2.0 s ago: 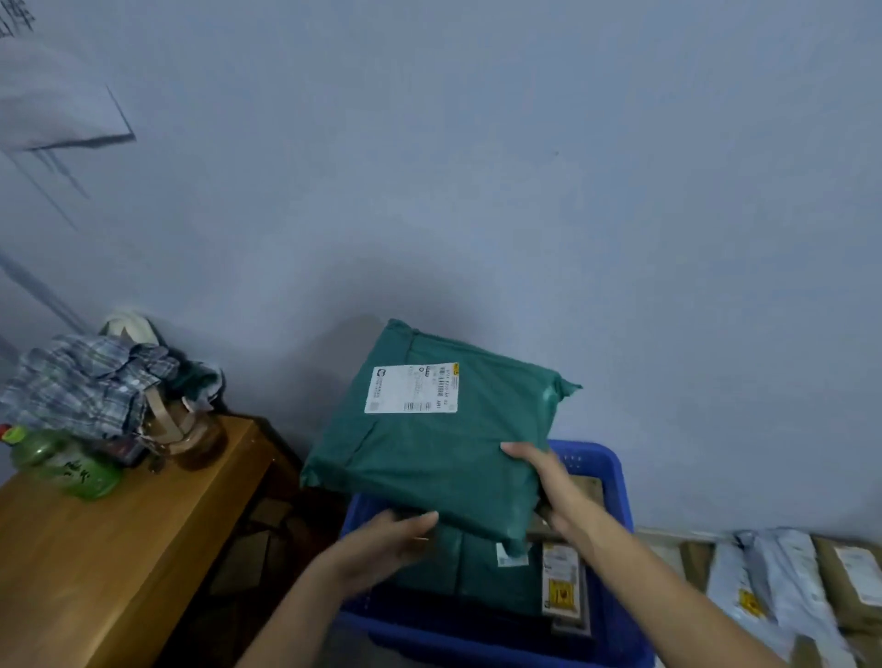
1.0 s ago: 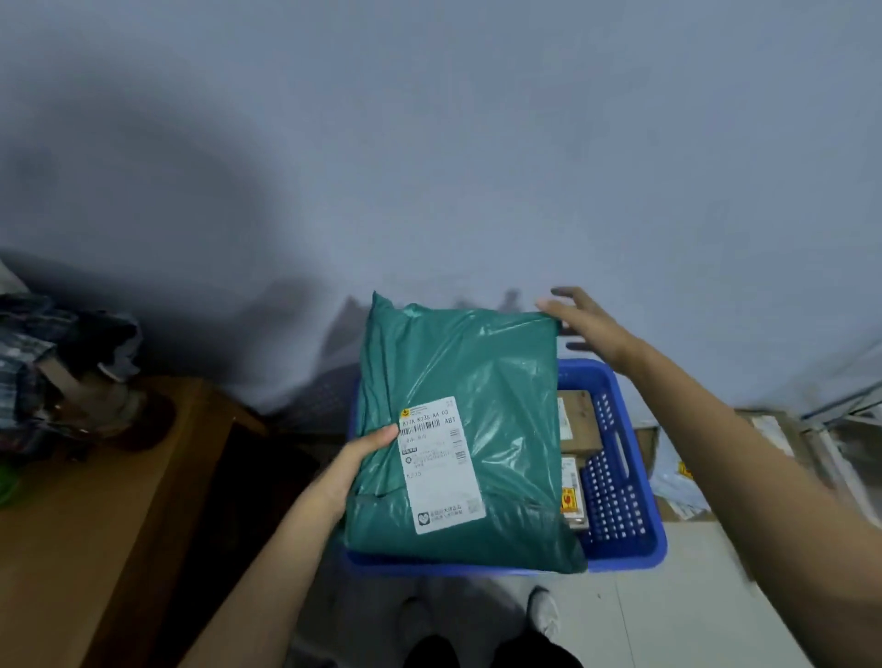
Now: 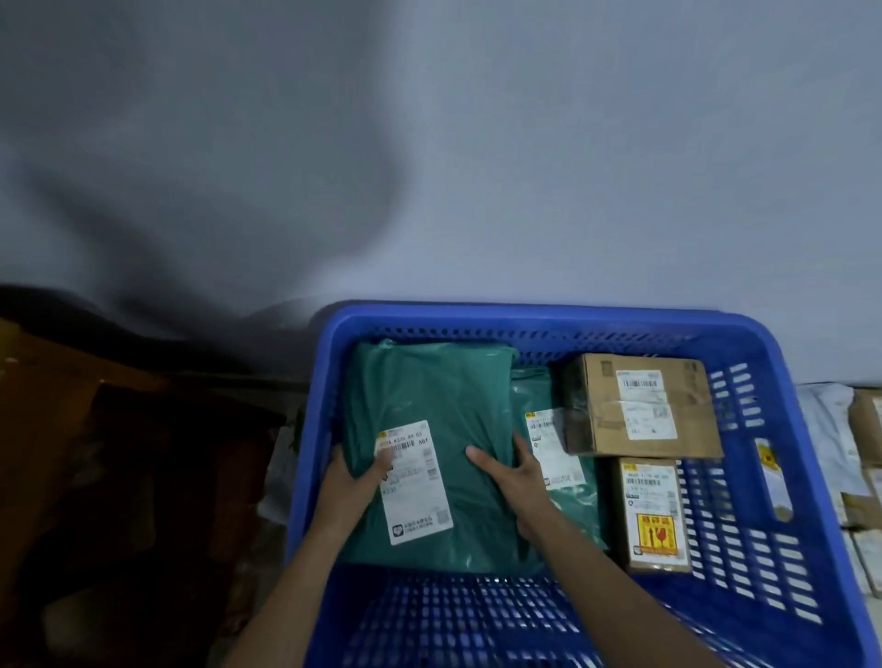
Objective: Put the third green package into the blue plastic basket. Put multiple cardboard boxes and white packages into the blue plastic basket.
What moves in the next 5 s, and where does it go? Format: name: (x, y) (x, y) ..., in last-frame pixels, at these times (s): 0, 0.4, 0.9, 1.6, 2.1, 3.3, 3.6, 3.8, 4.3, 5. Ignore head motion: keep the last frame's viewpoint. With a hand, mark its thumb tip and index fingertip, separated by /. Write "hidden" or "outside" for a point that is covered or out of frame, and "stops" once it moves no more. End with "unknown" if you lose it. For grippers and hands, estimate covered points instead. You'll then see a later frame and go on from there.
green plastic mailer package: (434, 455) (419, 448) (418, 447) (397, 436) stops
cardboard box with handwriting: (870, 427) (870, 427) (870, 427) (870, 427) (870, 427) (870, 427) (870, 427) (870, 427) (870, 427) outside
left hand: (402, 448)/(368, 437) (432, 495)/(423, 450) (398, 510)/(400, 455) (505, 499)/(464, 452) outside outside outside outside outside outside
right hand: (468, 456)/(489, 431) (450, 445)/(483, 427) (452, 478)/(489, 440) (625, 540)/(664, 481) outside outside outside outside outside outside

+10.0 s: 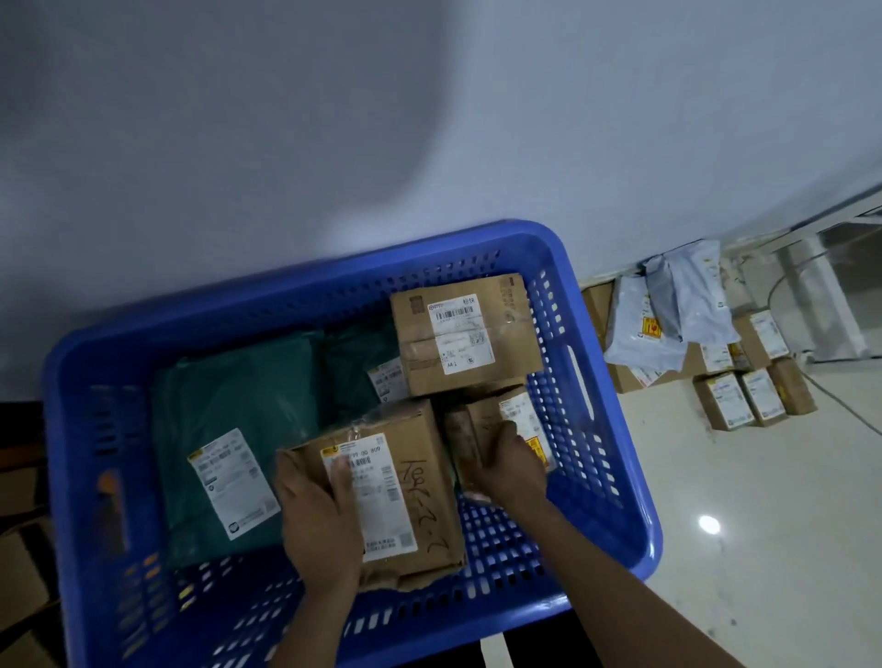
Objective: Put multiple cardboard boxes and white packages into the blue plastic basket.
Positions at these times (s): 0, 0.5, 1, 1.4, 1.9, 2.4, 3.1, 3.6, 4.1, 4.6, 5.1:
cardboard box with handwriting: (375, 496) (392, 483) (393, 486) (391, 487) (395, 488) (385, 486) (387, 490) (379, 529) (399, 495) (399, 495) (395, 519)
small box with yellow fragile sticker: (510, 432) (524, 433) (503, 435) (493, 439) stops
left hand: (342, 455)/(284, 446) (320, 448)/(315, 441) (323, 447)/(319, 443) (323, 447)/(317, 448) (321, 445)/(325, 440) (316, 451)/(324, 434) (327, 458)/(328, 453) (283, 476)/(289, 493) (403, 359)/(406, 377) (437, 357)/(429, 370) (347, 484)/(308, 448)
right hand: (466, 466)/(501, 434) (538, 444)/(545, 428) (507, 450)/(523, 430) (511, 454)/(516, 414) (517, 439)/(541, 415) (418, 454)/(431, 413) (416, 457)/(440, 421) (549, 497)/(551, 464) (515, 395)/(524, 378) (529, 396)/(534, 371) (439, 494)/(449, 431)

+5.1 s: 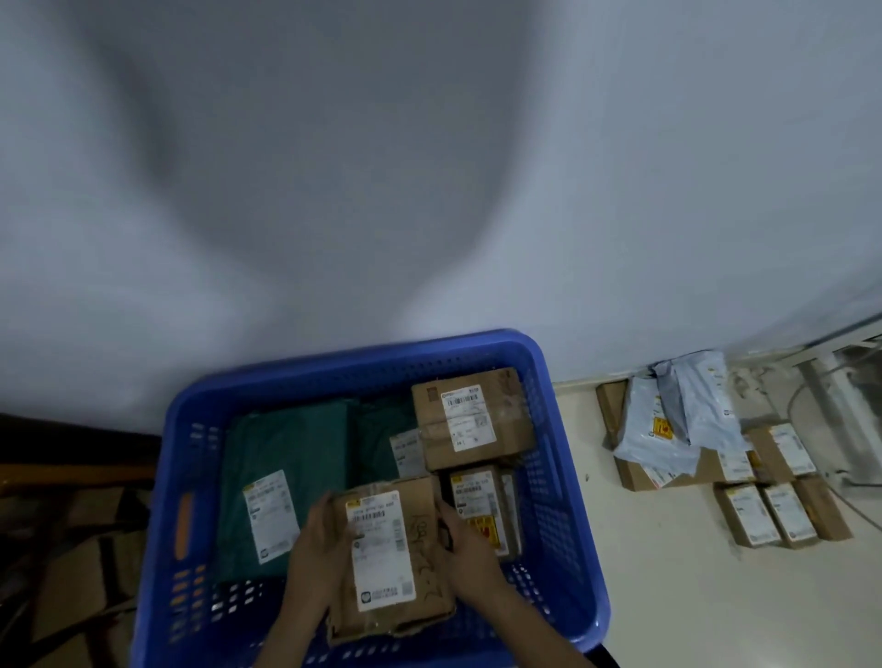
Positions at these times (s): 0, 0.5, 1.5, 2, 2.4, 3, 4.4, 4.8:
white plastic mailer with shipping label: (703, 401) (703, 401) (703, 401) (703, 401) (703, 401) (703, 401) (716, 409) (740, 453)
white mailer with yellow fragile sticker: (653, 428) (653, 428) (653, 428) (653, 428) (653, 428) (653, 428) (653, 428) (673, 413)
left hand: (355, 518)/(331, 488) (351, 514)/(320, 473) outside unknown
right hand: (422, 538)/(439, 490) (420, 532)/(435, 495) outside unknown

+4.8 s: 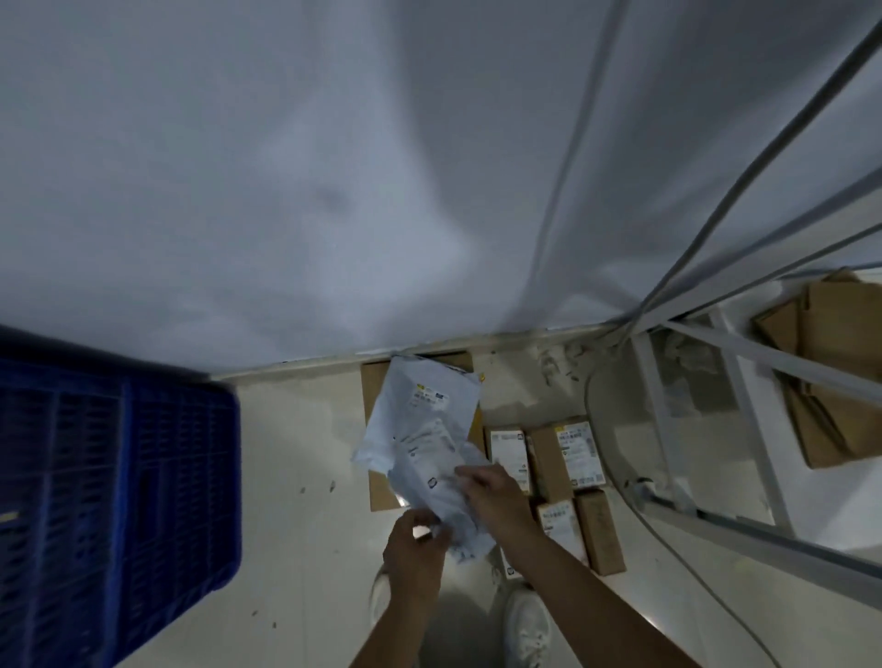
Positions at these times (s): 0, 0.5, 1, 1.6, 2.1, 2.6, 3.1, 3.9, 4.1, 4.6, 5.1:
white plastic mailer with shipping label: (444, 485) (447, 557) outside hidden hidden hidden hidden outside outside outside outside
left hand: (450, 529)/(442, 528) (423, 596)/(439, 583) unknown
right hand: (465, 477)/(452, 473) (469, 493)/(468, 478) outside/(320, 613) unknown

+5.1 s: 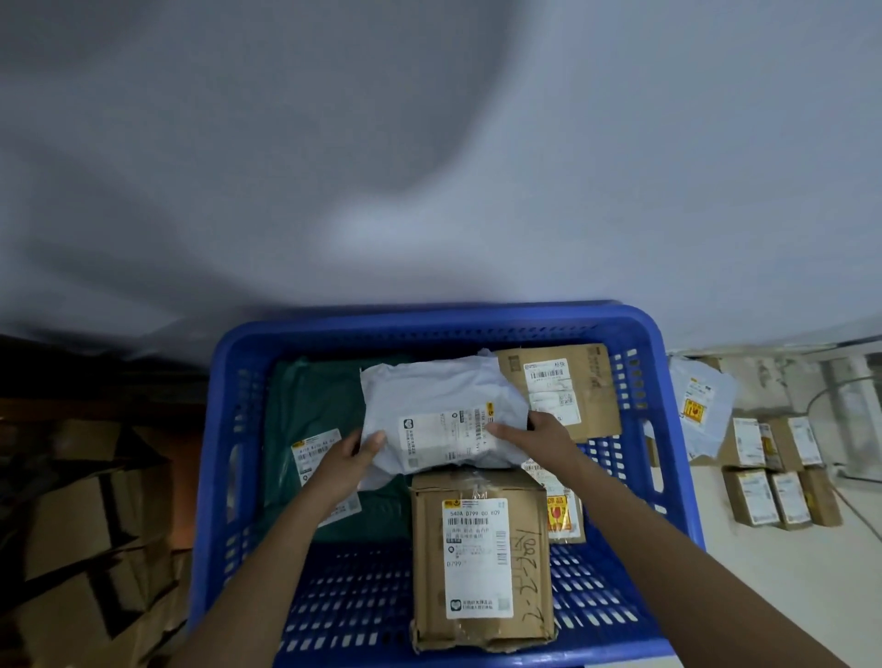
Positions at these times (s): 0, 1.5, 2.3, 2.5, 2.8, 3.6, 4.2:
left hand: (385, 429)/(385, 428) (385, 393)/(373, 421) (348, 415)/(328, 415) (364, 411)/(339, 392) (502, 423)/(450, 341) unknown
right hand: (486, 425)/(499, 430) (515, 398)/(511, 383) (558, 424)/(562, 417) (559, 434)/(567, 410) (649, 506)/(682, 415) unknown

